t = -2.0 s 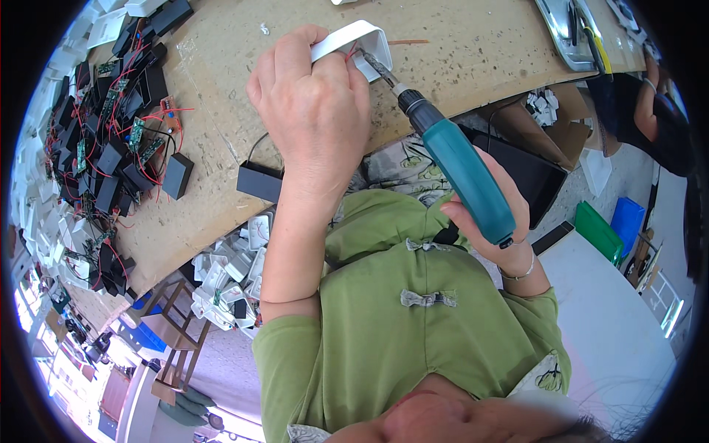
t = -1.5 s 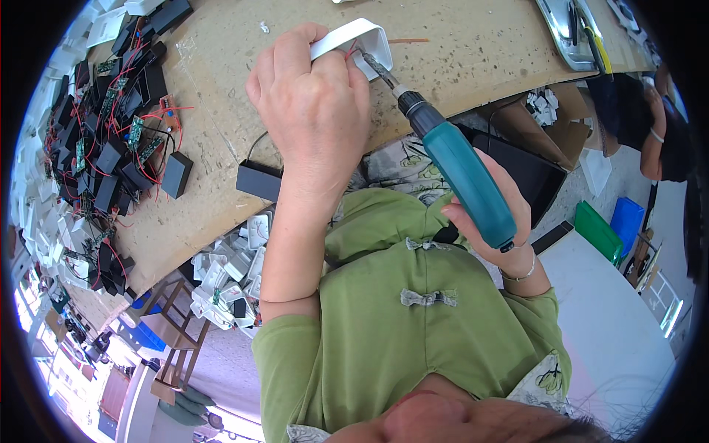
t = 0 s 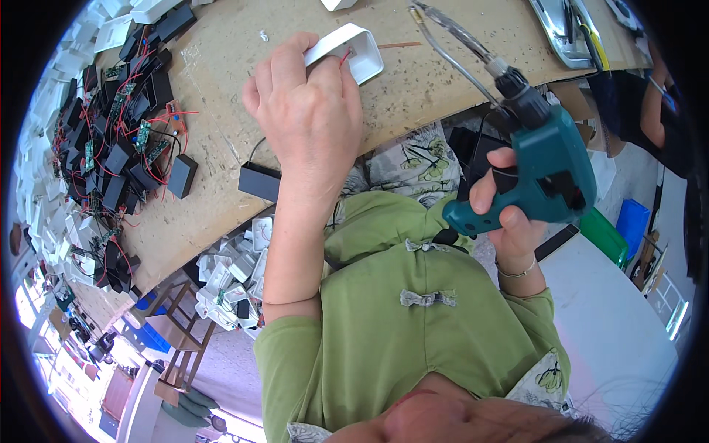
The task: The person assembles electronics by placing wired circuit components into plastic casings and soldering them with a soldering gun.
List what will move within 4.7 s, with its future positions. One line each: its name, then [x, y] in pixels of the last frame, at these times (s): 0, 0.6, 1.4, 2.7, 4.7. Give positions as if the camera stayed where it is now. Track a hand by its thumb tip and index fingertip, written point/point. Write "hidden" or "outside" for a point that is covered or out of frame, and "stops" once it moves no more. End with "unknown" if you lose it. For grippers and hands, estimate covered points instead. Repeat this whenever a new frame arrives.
teal soldering gun: [545, 161] [469, 83] [512, 160] [477, 148] [480, 148]
white plastic casing: [348, 52] [331, 63] [346, 53] stops
left hand: [341, 73]/[335, 67] [366, 111]/[374, 90] [333, 74]/[333, 68] stops
right hand: [504, 216]/[499, 146] [470, 130]/[422, 61] [474, 198]/[483, 143] [458, 172]/[475, 116] [458, 177]/[472, 123]

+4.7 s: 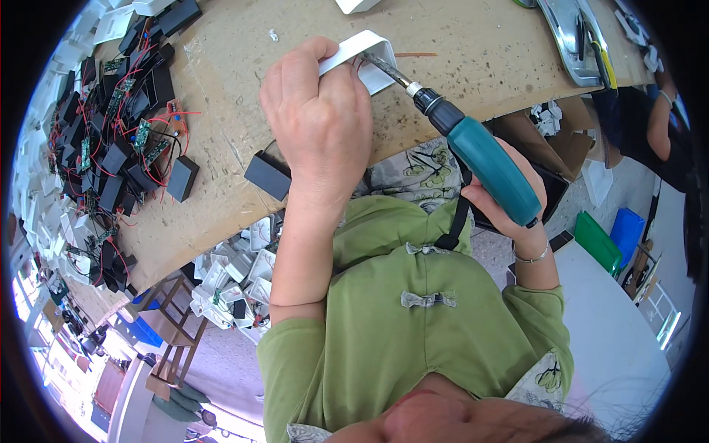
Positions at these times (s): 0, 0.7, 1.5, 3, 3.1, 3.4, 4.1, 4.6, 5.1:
teal soldering gun: [487, 164] [490, 168] [489, 168] [539, 154] [539, 151] [542, 153] [561, 138] [569, 141] [557, 144]
white plastic casing: [361, 56] [361, 58] [361, 57] [66, 314] [65, 308] [69, 253] hidden hidden hidden
black box with wired circuit board: [268, 175] [268, 175] [268, 175] [116, 277] [115, 277] [121, 254] hidden hidden hidden
white plastic casing: [358, 4] [358, 4] [358, 4] [358, 4] [358, 4] [358, 4] [358, 4] [369, 21] [311, 82]
left hand: [345, 78]/[346, 73] [344, 76]/[343, 73] [345, 76]/[344, 73] [71, 318]/[66, 309] [66, 311]/[63, 306] [74, 253]/[78, 252] [223, 16]/outside [347, 20]/[353, 10] [285, 74]/[264, 56]
right hand: [463, 191]/[481, 138] [464, 196]/[483, 145] [461, 196]/[480, 146] [504, 190]/[515, 130] [504, 189]/[515, 129] [503, 189]/[520, 126] [525, 172]/[533, 113] [538, 168]/[537, 119] [521, 179]/[533, 120]

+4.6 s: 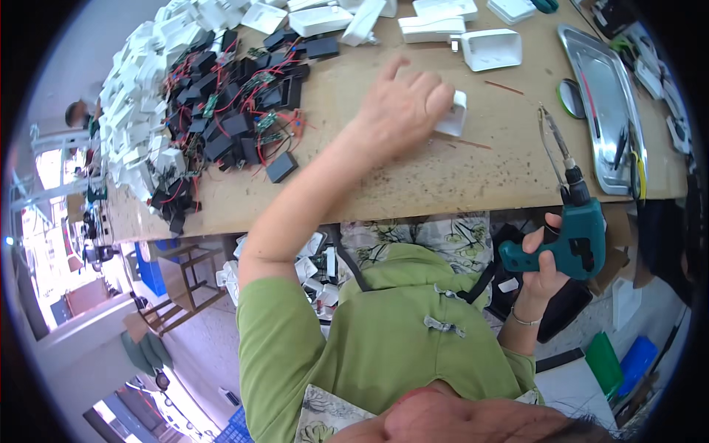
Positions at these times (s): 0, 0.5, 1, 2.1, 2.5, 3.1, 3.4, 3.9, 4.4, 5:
teal soldering gun: [578, 235] [565, 234] [558, 231] [381, 174] [344, 159] [353, 163] [354, 165] [351, 170] [395, 181] [451, 163]
white plastic casing: [448, 112] [401, 143] [390, 141] stops
black box with wired circuit board: [281, 167] [281, 167] [289, 165] [304, 194] [298, 194] [305, 194] [309, 193] [316, 195] [320, 193] [366, 192]
left hand: [436, 104]/[441, 99] [384, 129]/[376, 112] [286, 140]/[270, 132] [307, 214]/[279, 205] [300, 220]/[276, 219] [310, 233]/[307, 229] [313, 241]/[310, 232] [315, 232]/[309, 231] [341, 215]/[337, 198] [387, 215]/[411, 176]
right hand: [545, 252]/[558, 213] [528, 256]/[551, 212] [518, 258]/[535, 208] [387, 215]/[350, 166] [358, 183]/[310, 181] [360, 183]/[330, 168] [358, 188]/[330, 174] [357, 185]/[330, 182] [382, 244]/[364, 180] [440, 217]/[406, 163]

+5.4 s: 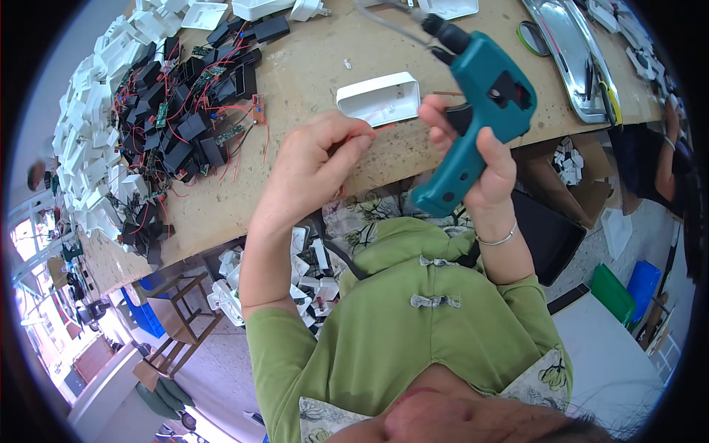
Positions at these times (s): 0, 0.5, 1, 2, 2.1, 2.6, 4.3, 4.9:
teal soldering gun: [487, 94] [469, 106] [473, 100] [524, 209] [513, 208] [495, 193] [497, 187] [493, 186]
white plastic casing: [379, 100] [376, 99] [380, 99] [392, 96] [391, 94] [394, 92] hidden [398, 92]
black box with wired circuit board: [339, 188] [363, 119] [317, 159] stops
left hand: [363, 144]/[367, 136] [359, 128]/[361, 113] [402, 140]/[398, 126] [385, 108]/[377, 109] stops
right hand: [487, 127]/[448, 87] [467, 135]/[442, 89] [471, 127]/[443, 86] [493, 241]/[506, 193] [482, 239]/[499, 191] [472, 224]/[490, 175] stops

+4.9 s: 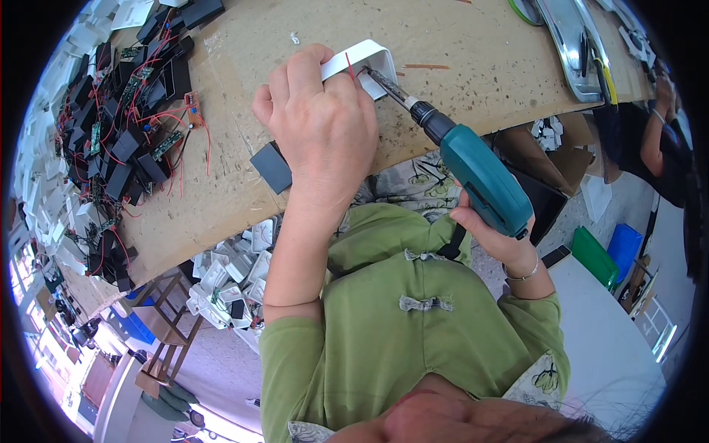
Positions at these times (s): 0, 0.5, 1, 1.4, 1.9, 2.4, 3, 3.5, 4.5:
teal soldering gun: [480, 174] [486, 176] [487, 178] [502, 188] [525, 131] [482, 83] [507, 78] [532, 166] [483, 166]
left hand: [351, 86]/[342, 88] [350, 86]/[342, 90] [350, 86]/[342, 90] [349, 85]/[341, 89] [371, 101]/[364, 83] [377, 111]/[380, 87] [369, 105]/[369, 97] [347, 83]/[344, 78] [348, 82]/[346, 77]
right hand: [450, 215]/[471, 158] [452, 218]/[474, 159] [453, 221]/[474, 161] [463, 228]/[481, 174] [523, 192]/[478, 107] [492, 132]/[432, 66] [503, 117]/[459, 61] [497, 213]/[499, 149] [451, 201]/[468, 144]

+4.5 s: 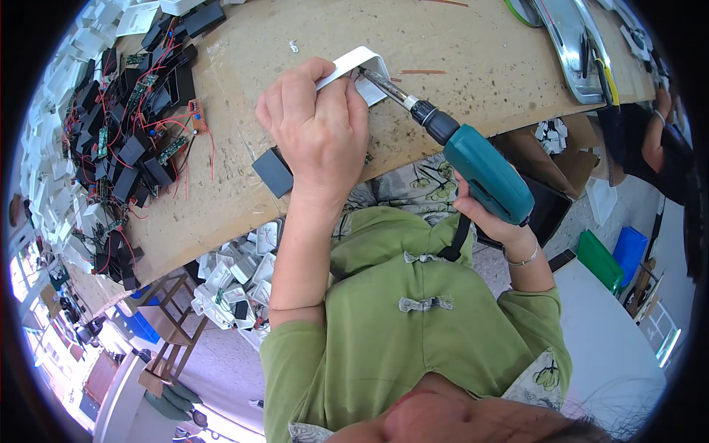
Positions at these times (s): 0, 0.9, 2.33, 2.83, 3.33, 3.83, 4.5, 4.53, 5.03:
teal soldering gun: [482, 169] [479, 169] [478, 170] [483, 173] [491, 182] [525, 191] [537, 179] [536, 175] [533, 153]
white plastic casing: [357, 73] [357, 73] [357, 73] [357, 73] [354, 73] [353, 90] [338, 82] [315, 84] [62, 278]
black box with wired circuit board: [273, 172] [273, 172] [273, 172] [273, 172] [273, 172] [273, 172] [314, 110] [293, 116] [116, 266]
left hand: [346, 89]/[343, 84] [346, 88]/[342, 84] [347, 87]/[343, 83] [346, 88]/[342, 84] [346, 87]/[341, 83] [350, 161]/[354, 122] [334, 115]/[294, 68] [318, 118]/[277, 75] [73, 270]/[68, 270]
right hand: [450, 205]/[466, 148] [452, 207]/[470, 150] [450, 208]/[468, 151] [451, 209]/[469, 155] [454, 217]/[470, 163] [481, 230]/[485, 173] [493, 211]/[508, 159] [494, 211]/[509, 158] [497, 193]/[512, 135]

